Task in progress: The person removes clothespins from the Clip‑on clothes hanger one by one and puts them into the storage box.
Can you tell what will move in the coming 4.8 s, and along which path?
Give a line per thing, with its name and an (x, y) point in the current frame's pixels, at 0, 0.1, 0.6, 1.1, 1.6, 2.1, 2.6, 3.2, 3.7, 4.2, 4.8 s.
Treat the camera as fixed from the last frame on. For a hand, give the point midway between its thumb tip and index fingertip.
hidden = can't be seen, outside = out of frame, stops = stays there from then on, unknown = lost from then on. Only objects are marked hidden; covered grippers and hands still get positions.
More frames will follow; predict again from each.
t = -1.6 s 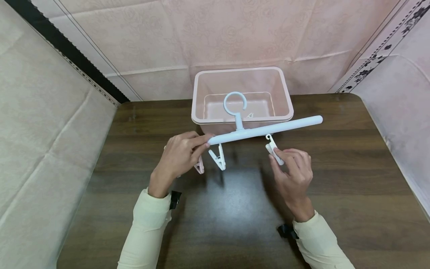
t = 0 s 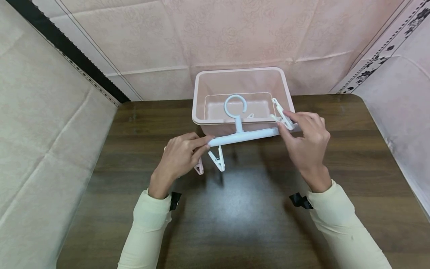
light blue clip-on hanger: (240, 137) (240, 137) (240, 137) (240, 139) (241, 140) (241, 140) (242, 138) (243, 141) (245, 145) (250, 150) (257, 148)
white clothespin: (282, 115) (282, 113) (280, 110) (276, 108) (275, 103) (267, 106) (258, 108) stops
pale mint-white clothespin: (218, 161) (219, 161) (219, 161) (219, 162) (220, 163) (220, 163) (220, 162) (220, 164) (221, 167) (222, 170) (229, 167)
left hand: (210, 143) (210, 142) (210, 143) (211, 145) (212, 145) (212, 145) (212, 144) (212, 145) (213, 148) (217, 150) (219, 146)
right hand: (281, 116) (280, 113) (276, 109) (273, 107) (271, 103) (270, 101) (263, 120) (266, 136) (268, 146) (270, 153) (278, 151)

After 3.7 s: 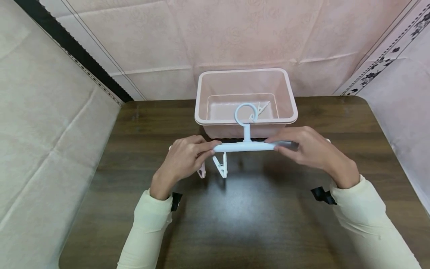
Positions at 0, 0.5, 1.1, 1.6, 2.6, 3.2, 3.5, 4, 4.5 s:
light blue clip-on hanger: (247, 146) (252, 150) (259, 148) (267, 147) (272, 141) stops
blue-grey clothespin: hidden hidden hidden (193, 158) (193, 151) (196, 147) stops
pink clothespin: (202, 171) (204, 173) (209, 170) (214, 161) (216, 154) stops
pale mint-white clothespin: (222, 167) (224, 170) (230, 167) (237, 164) (239, 158) stops
left hand: (215, 148) (220, 150) (221, 147) (200, 140) (190, 142) (196, 147) (195, 147) (193, 145) (191, 145)
right hand: (270, 146) (273, 154) (280, 151) (288, 151) (293, 148) stops

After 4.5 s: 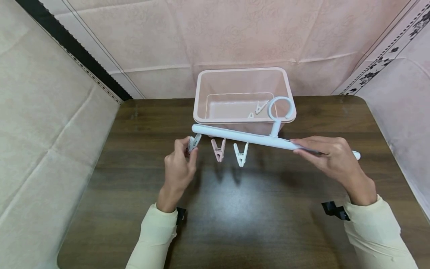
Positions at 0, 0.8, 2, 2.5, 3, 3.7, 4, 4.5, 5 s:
blue-grey clothespin: (193, 143) (192, 142) (190, 137) (191, 124) (195, 111) (209, 97) (213, 97) (217, 107) (221, 118)
pink clothespin: (219, 152) (222, 151) (225, 148) (227, 151) (228, 153) (227, 156) (230, 156) stops
pale mint-white clothespin: (241, 156) (244, 156) (246, 153) (248, 156) (249, 157) stops
left hand: (191, 143) (189, 143) (185, 139) (186, 126) (190, 114) (206, 98) (210, 97) stops

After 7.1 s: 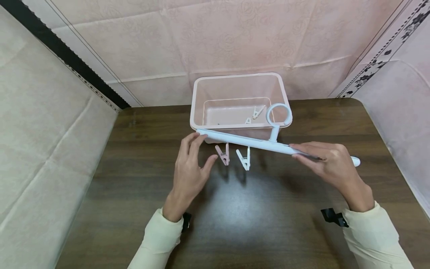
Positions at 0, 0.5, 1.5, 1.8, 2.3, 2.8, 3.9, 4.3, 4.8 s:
left hand: (210, 146) (218, 152) (221, 153) (219, 153) (217, 152) stops

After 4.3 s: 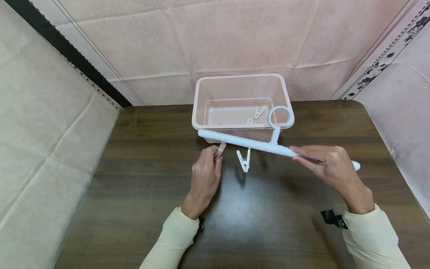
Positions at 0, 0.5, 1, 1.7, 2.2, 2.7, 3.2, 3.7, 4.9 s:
pink clothespin: (220, 150) (219, 151) (217, 151) (214, 144) (209, 136) (206, 119) (209, 111) (213, 104) (220, 123)
left hand: (218, 152) (218, 152) (214, 153) (210, 146) (205, 137) (200, 119) (203, 109) (209, 101) (212, 99)

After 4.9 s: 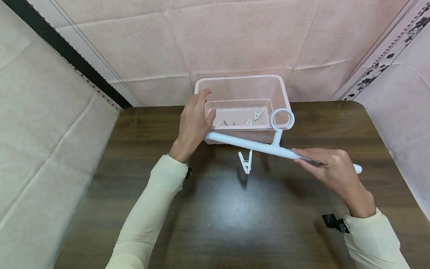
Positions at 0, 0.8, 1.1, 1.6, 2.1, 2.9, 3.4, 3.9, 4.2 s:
light blue clip-on hanger: (275, 149) (276, 149) (275, 148) (275, 147) (275, 147) (268, 149) (267, 149) stops
pale mint-white clothespin: (246, 164) (246, 161) (245, 161) (246, 161) (244, 160) (239, 163) (239, 164) (240, 163) (236, 163)
left hand: (210, 101) (206, 111) (204, 124) (205, 134) (206, 138) (225, 155) (232, 158) (238, 163) (235, 162)
right hand: (293, 156) (294, 155) (293, 154) (294, 154) (293, 154) (287, 155) (286, 155) (285, 157) (283, 157)

